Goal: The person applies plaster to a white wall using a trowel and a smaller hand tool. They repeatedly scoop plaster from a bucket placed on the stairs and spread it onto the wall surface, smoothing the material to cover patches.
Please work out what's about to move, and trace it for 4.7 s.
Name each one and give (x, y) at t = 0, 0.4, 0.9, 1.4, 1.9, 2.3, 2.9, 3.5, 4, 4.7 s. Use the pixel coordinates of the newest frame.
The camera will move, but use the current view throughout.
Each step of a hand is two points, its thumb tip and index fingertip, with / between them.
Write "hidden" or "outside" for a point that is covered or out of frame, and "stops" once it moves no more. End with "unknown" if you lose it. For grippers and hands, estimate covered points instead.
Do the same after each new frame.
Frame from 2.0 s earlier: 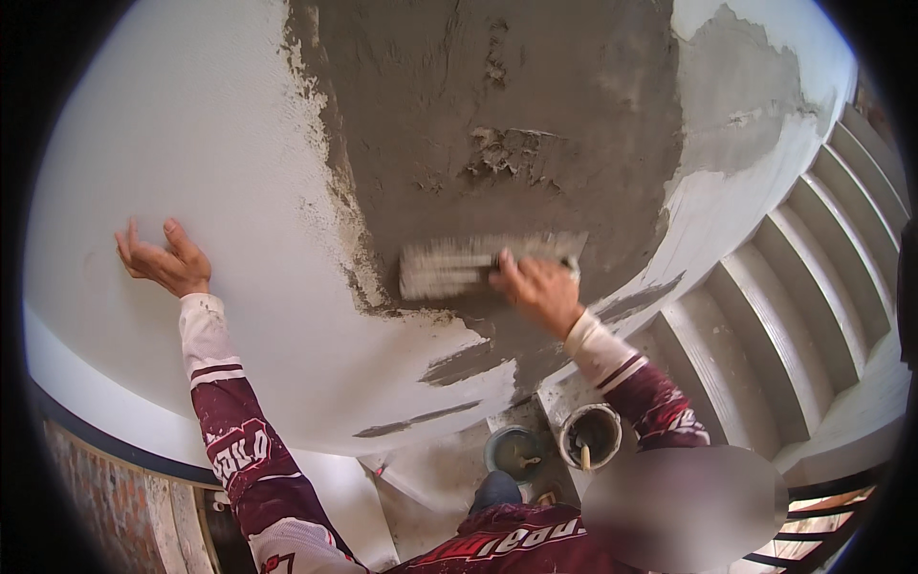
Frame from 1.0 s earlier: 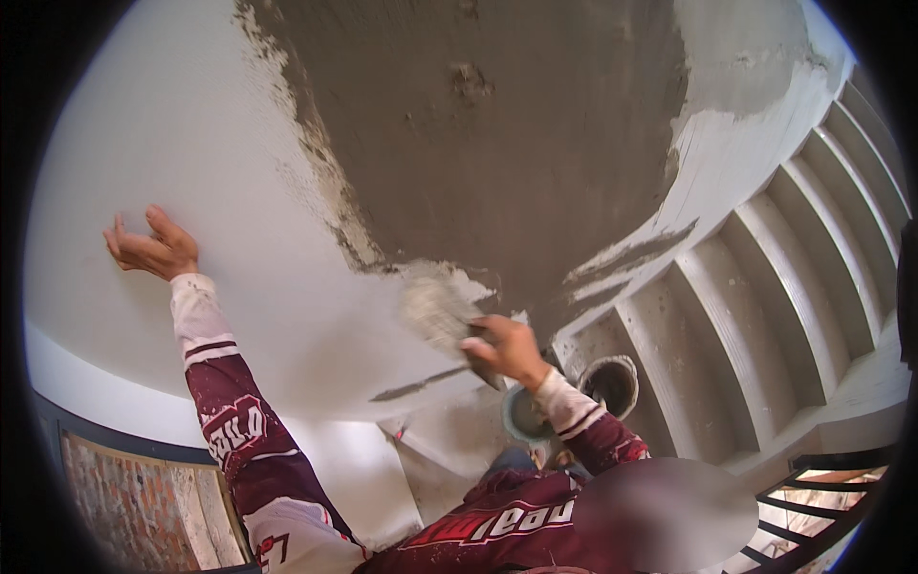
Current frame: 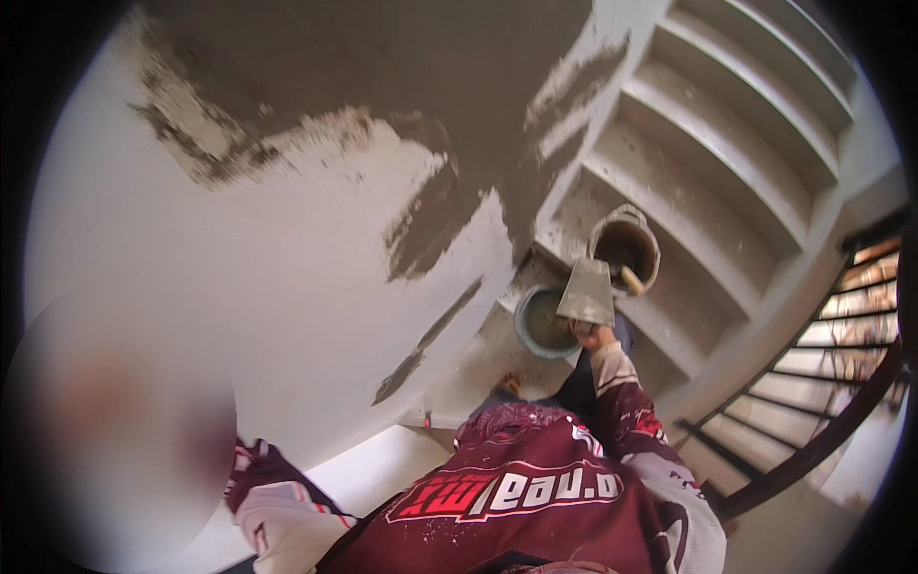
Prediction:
large flat plastering trowel: (587, 294) (555, 373) (516, 341) (457, 368) (484, 363) (500, 364) (558, 332) (588, 293) (563, 305) (582, 292)
small pointed trowel with wooden handle: (625, 276) (625, 276) (625, 276) (625, 276) (625, 276) (625, 276) (631, 273) (606, 329) (625, 278) (625, 315)
right hand: (592, 301)/(584, 298) (555, 374)/(548, 372) (508, 353)/(496, 352) (591, 389)/(615, 385) (604, 442)/(612, 446) (621, 339)/(629, 337) (631, 303)/(641, 294) (610, 370)/(619, 345) (619, 305)/(629, 298) (641, 333)/(633, 338)

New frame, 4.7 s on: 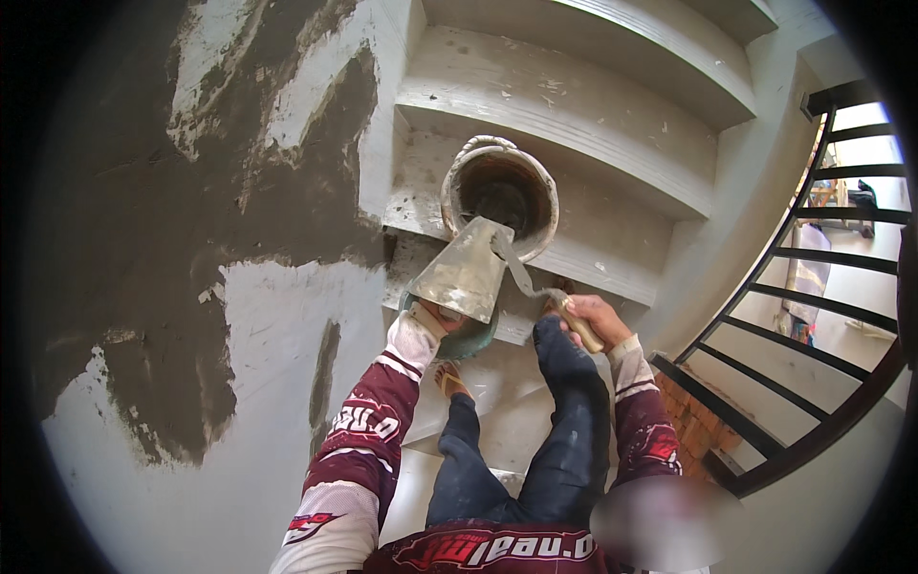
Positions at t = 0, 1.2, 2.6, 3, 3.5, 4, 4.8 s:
large flat plastering trowel: (466, 273) (450, 292) (447, 327) (444, 310) (427, 323) (451, 388) (449, 334)
small pointed trowel with wooden handle: (536, 288) (532, 260) (538, 373) (507, 359) (521, 220) (521, 231) (521, 231)
left hand: (437, 266)/(461, 258) (385, 315)/(405, 305) (401, 346)/(419, 336) (408, 363)/(422, 350) (408, 384)/(409, 366) (439, 416)/(442, 395) (387, 487)/(386, 480)
right hand: (570, 304)/(561, 311) (554, 303)/(559, 286) (568, 381)/(547, 392) (531, 408)/(530, 377) (527, 257)/(538, 241) (469, 401)/(459, 402) (459, 330)/(455, 321)

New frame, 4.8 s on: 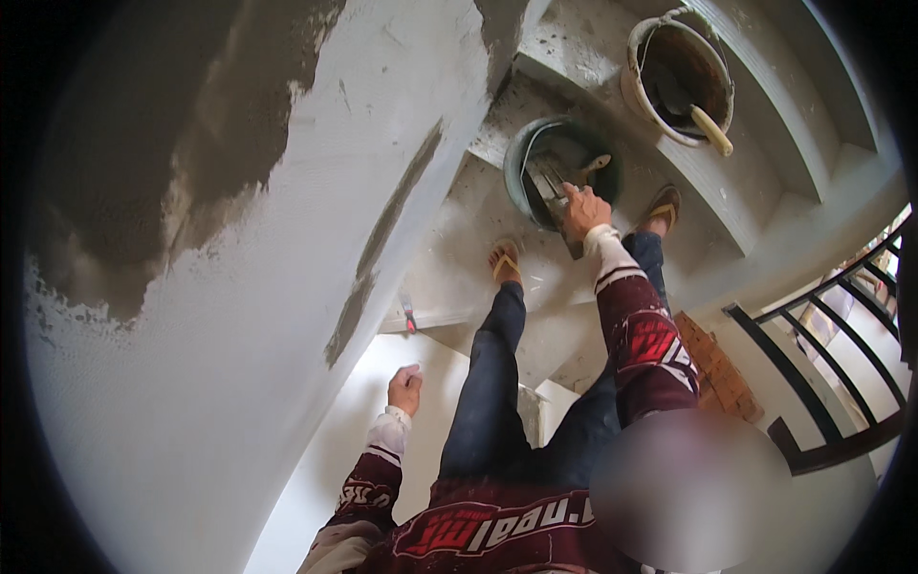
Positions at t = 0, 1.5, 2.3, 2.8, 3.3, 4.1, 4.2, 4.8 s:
large flat plastering trowel: (556, 201) (593, 221) (365, 273) (357, 269) (363, 253) (394, 187) (417, 143) (364, 256)
left hand: (416, 376)/(415, 366) (260, 485)/(253, 501) (184, 570)/outside unknown
right hand: (573, 198)/(566, 189) (610, 257)/(615, 237) (366, 307)/(367, 287) (362, 292)/(362, 271) (368, 277)/(366, 254) (401, 204)/(407, 185) (417, 167)/(412, 158) (374, 266)/(373, 250)

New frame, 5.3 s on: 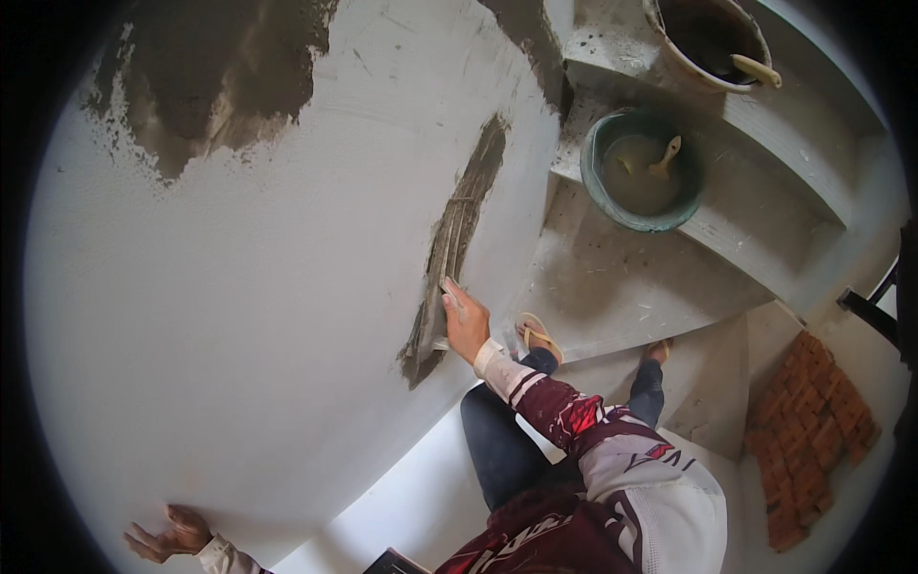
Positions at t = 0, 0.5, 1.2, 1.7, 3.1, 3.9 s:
large flat plastering trowel: (445, 273) (438, 296) (442, 301) (485, 239) (499, 135) (458, 250)
right hand: (449, 302)/(449, 276) (442, 317)/(444, 296) (443, 314)/(444, 296) (492, 241)/(493, 234) (493, 172)/(497, 147) (455, 264)/(463, 241)

